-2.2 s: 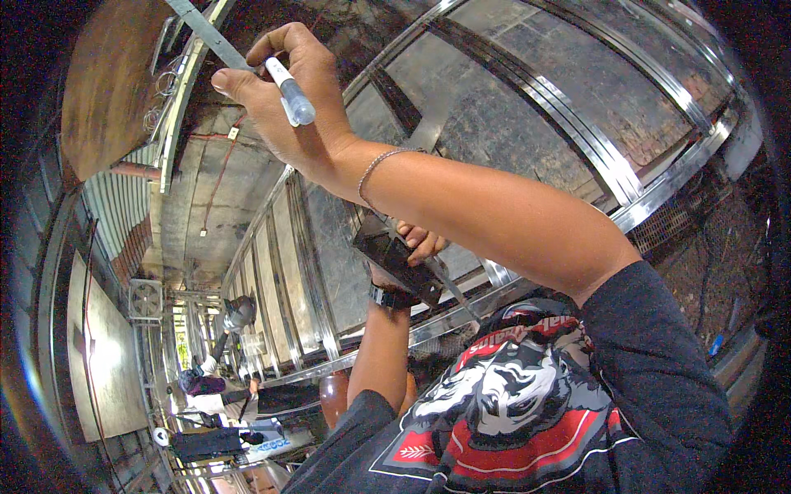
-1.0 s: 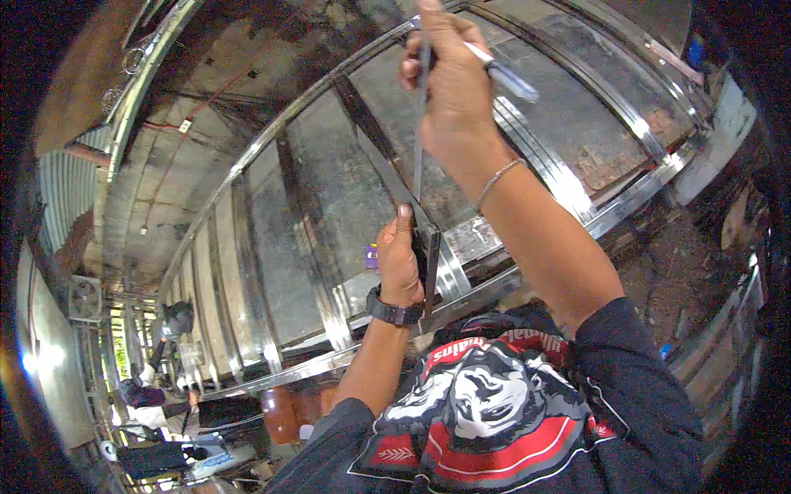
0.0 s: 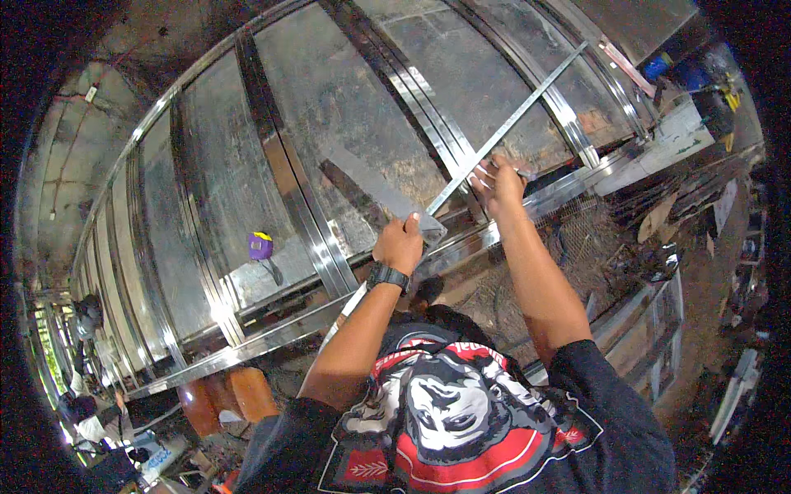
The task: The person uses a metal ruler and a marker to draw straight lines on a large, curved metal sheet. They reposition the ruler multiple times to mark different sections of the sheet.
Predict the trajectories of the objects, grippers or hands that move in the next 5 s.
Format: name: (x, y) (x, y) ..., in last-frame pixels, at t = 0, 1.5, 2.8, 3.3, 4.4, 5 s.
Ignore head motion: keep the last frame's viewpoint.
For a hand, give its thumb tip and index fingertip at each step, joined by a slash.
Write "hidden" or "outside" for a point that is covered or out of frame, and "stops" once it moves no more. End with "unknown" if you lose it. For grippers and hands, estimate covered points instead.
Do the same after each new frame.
steel try square with dark handle: (386, 198) (396, 217) (405, 201) (439, 200) (412, 186) (550, 244)
white marker with blue cap: (519, 172) (469, 246) (454, 239) (487, 217) (457, 210) (575, 346)
long thin metal strip: (433, 207) (442, 230) (417, 242) (390, 293) (241, 292) (337, 231)
left hand: (415, 214)/(405, 234) (421, 239)/(411, 256) (387, 288)/(370, 268) (384, 325)/(364, 309) (233, 315)/(223, 309) (237, 303)/(227, 281)
right hand: (497, 154)/(492, 157) (450, 241)/(453, 238) (439, 224)/(453, 220) (465, 203)/(480, 198) (427, 198)/(437, 193) (572, 306)/(590, 313)

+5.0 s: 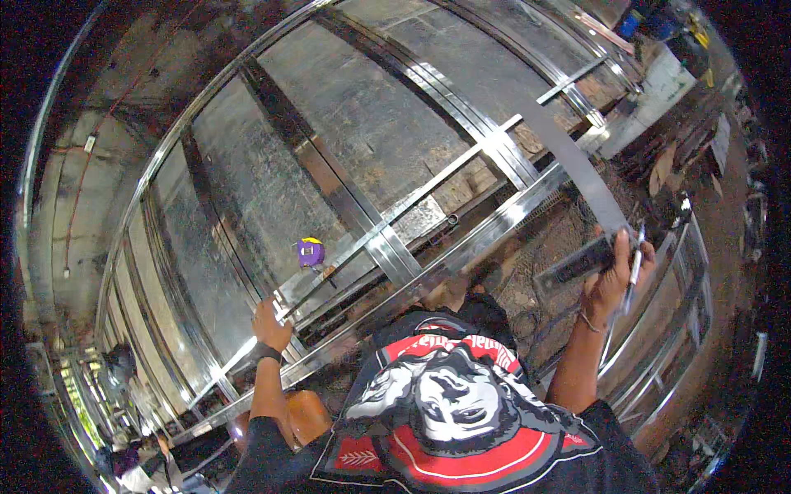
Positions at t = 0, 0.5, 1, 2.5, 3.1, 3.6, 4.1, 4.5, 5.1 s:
steel try square with dark handle: (591, 185) (615, 147) (592, 134) (560, 106) (457, 56) (433, 74) (436, 65) (436, 65) (449, 64)
white marker with blue cap: (634, 269) (668, 223) (656, 198) (623, 158) (513, 52) (486, 61) (513, 104) (505, 115) (489, 70)
long thin metal strip: (377, 230) (388, 216) (384, 222) (421, 184) (409, 194) (409, 191) (415, 189) stops
left hand: (287, 318)/(274, 297) (425, 213)/(415, 189) (493, 218)/(499, 201) (431, 177)/(430, 181) (432, 178)/(427, 181) (430, 182)/(428, 178) (429, 188)/(428, 178) (429, 184)/(426, 181) (433, 178)/(434, 190)
right hand: (623, 234)/(638, 238) (653, 194)/(665, 196) (639, 173)/(652, 175) (601, 134)/(615, 134) (489, 50)/(502, 45) (472, 61)/(478, 55) (488, 94)/(488, 94) (479, 108)/(479, 106) (477, 71)/(491, 60)

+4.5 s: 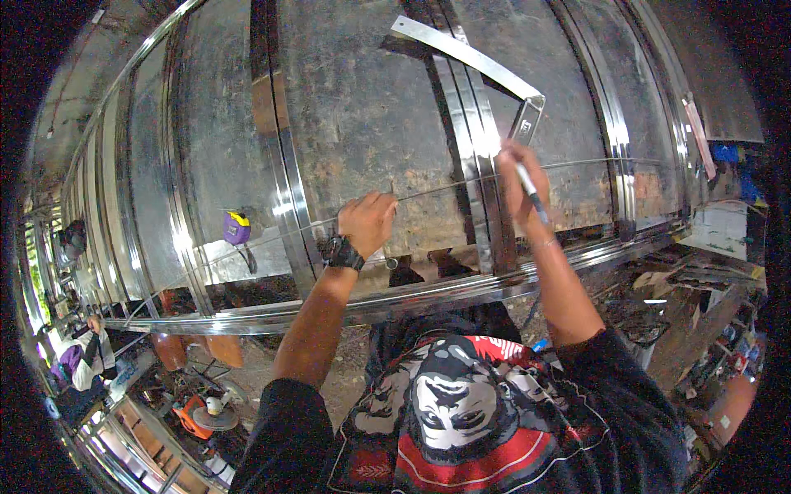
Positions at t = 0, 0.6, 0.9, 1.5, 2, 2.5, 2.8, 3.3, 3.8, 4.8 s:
steel try square with dark handle: (487, 65) (508, 67) (558, 119) (471, 179) (338, 106) (425, 139) (425, 135) (409, 142) (398, 140) (389, 146)
white marker with blue cap: (529, 186) (554, 100) (600, 200) (519, 286) (472, 182) (478, 203) (469, 185) (467, 182) (461, 176) (439, 197)
long thin metal strip: (377, 205) (381, 208) (374, 209) (375, 199) (373, 208) (373, 208) (378, 206) (373, 205) (367, 202) (351, 217)
left hand: (393, 207)/(392, 200) (403, 200)/(398, 212) (401, 201)/(396, 213) (395, 207)/(399, 196) (396, 181)/(396, 137) (371, 188)/(393, 164) (382, 214)/(387, 178) (385, 206)/(383, 195) (383, 202)/(377, 194) (370, 212)/(363, 210)
right hand: (503, 157)/(507, 152) (539, 91)/(565, 91) (584, 146)/(609, 157) (508, 239)/(525, 241) (449, 140)/(473, 142) (444, 189)/(474, 170) (415, 176)/(440, 152) (406, 184)/(430, 162) (400, 186)/(415, 161) (380, 185)/(391, 167)

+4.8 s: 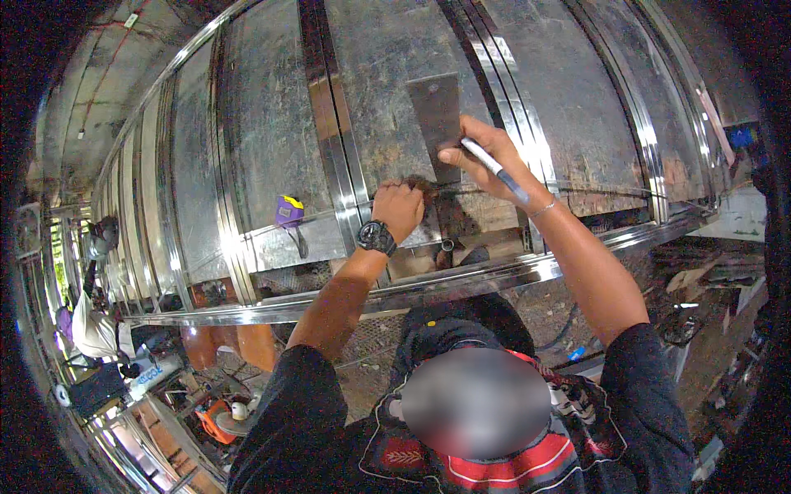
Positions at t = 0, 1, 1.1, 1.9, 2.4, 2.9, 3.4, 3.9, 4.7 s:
steel try square with dark handle: (440, 130) (444, 206) (442, 208) (434, 177) (392, 179) (413, 151) (407, 138) (420, 168) (422, 172)
white marker with blue cap: (492, 167) (517, 203) (519, 202) (517, 191) (514, 197) stops
long thin metal strip: (408, 195) (437, 209) (438, 210) (446, 202) (449, 201) (442, 206) (443, 202) (447, 206) (440, 209)
left hand: (420, 200)/(413, 200) (426, 208)/(433, 198) (423, 210)/(431, 198) (431, 205)/(427, 199) (427, 212)/(423, 207) (439, 208)/(428, 209) (434, 203)/(426, 209) (440, 208)/(434, 209) (440, 214)/(432, 211)
right hand: (439, 157)/(446, 143) (509, 191)/(498, 183) (508, 191)/(496, 183) (506, 184)/(499, 175) (502, 186)/(489, 176) (502, 184)/(491, 172) stops

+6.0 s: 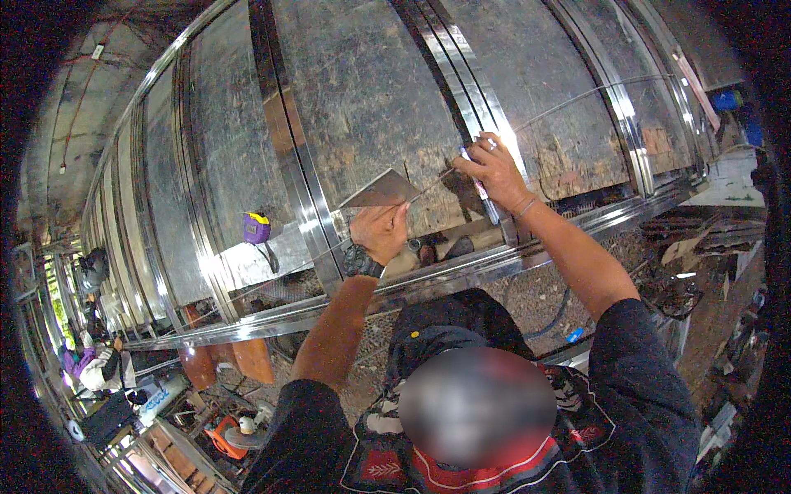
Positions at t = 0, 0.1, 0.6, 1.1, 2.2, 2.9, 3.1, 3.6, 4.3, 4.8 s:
steel try square with dark handle: (384, 191) (383, 189) (361, 172) (348, 174) (423, 279) (418, 291) (418, 290) (423, 287) (408, 286) (374, 239)
white marker with blue cap: (480, 186) (480, 186) (494, 174) (572, 110) (419, 148) (427, 169) (425, 169) (423, 167) (527, 184) (516, 208)
long thin metal strip: (410, 201) (411, 201) (411, 199) (413, 196) (408, 215) (413, 223) (413, 223) (414, 223) (417, 225) (416, 215)
left hand: (406, 206)/(400, 209) (405, 206)/(401, 208) (402, 203)/(398, 206) (398, 204)/(394, 204) (405, 236)/(409, 217) (401, 244)/(411, 224) (401, 244)/(411, 224) (403, 245)/(412, 224) (402, 241)/(407, 227) (403, 225)/(402, 219)
right hand: (473, 171)/(454, 160) (473, 172)/(455, 160) (474, 156)/(468, 138) (537, 104)/(525, 111) (408, 174)/(415, 175) (416, 195)/(421, 195) (415, 194)/(423, 197) (414, 199)/(426, 202) (505, 182)/(505, 159) (508, 185)/(503, 180)

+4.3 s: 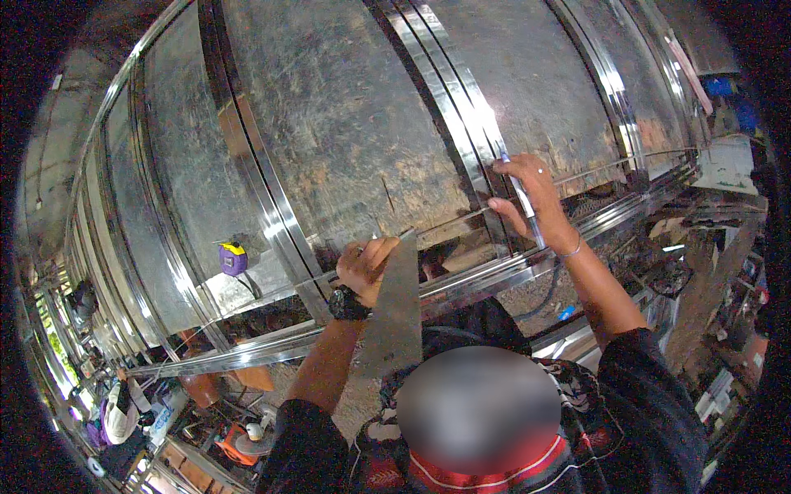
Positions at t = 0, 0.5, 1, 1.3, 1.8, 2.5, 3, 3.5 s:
steel try square with dark handle: (398, 303) (358, 259) (312, 210) (312, 209) (336, 235) (331, 231) (337, 230) (360, 274)
white marker with blue cap: (522, 198) (508, 216) (486, 214) (474, 213) (477, 215) (476, 212) (477, 212) (481, 163)
left hand: (387, 255)/(391, 241) (387, 241)/(385, 235) (390, 234)/(373, 233) (395, 231)/(377, 231) (400, 236)/(384, 237) (404, 232)/(391, 238) (405, 234)/(395, 238) (402, 244)/(402, 230)
right hand: (497, 195)/(498, 171) (498, 193)/(493, 188) (478, 193)/(469, 189) (466, 194)/(459, 191) (467, 199)/(456, 192) (462, 198)/(457, 188) (463, 198)/(457, 191) (450, 174)/(447, 170)

